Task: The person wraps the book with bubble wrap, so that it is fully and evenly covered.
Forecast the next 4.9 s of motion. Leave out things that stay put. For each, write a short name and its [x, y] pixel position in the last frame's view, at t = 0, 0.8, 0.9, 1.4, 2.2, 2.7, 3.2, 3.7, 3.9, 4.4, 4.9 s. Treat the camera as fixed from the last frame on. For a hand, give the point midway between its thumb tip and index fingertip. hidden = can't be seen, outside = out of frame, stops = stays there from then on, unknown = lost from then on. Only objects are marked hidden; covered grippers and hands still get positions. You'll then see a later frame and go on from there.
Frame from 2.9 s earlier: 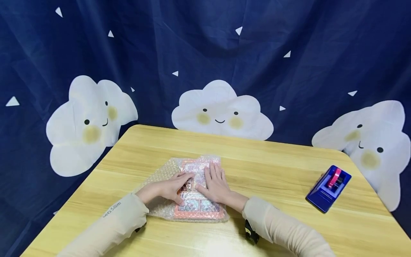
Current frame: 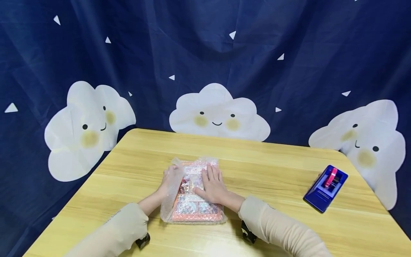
left hand: [181, 169] [189, 168] [192, 170] [203, 182] [203, 190] [204, 197] stops

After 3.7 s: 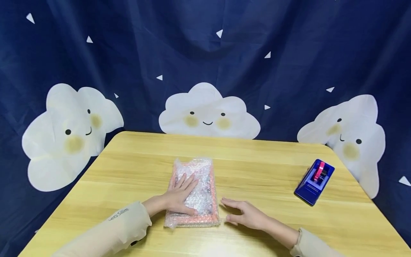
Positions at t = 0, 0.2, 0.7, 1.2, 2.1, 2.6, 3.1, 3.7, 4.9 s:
right hand: [222, 209] [235, 208] [279, 192] [322, 185] [320, 182] [321, 184] [319, 186] [326, 185] [315, 189]

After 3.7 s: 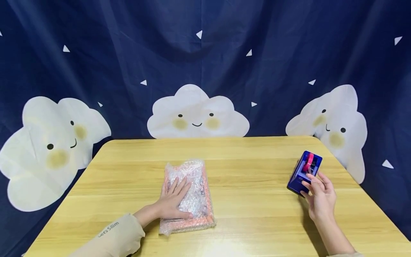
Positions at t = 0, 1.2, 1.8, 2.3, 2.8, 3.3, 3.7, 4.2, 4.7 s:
piece of clear tape: hidden [306, 180] [304, 181] [304, 181] [305, 181] [305, 184] [307, 175] [230, 174] [198, 180]
right hand: [315, 176] [306, 181] [304, 181] [304, 181] [303, 180] [302, 182] [304, 173] [230, 174] [197, 180]

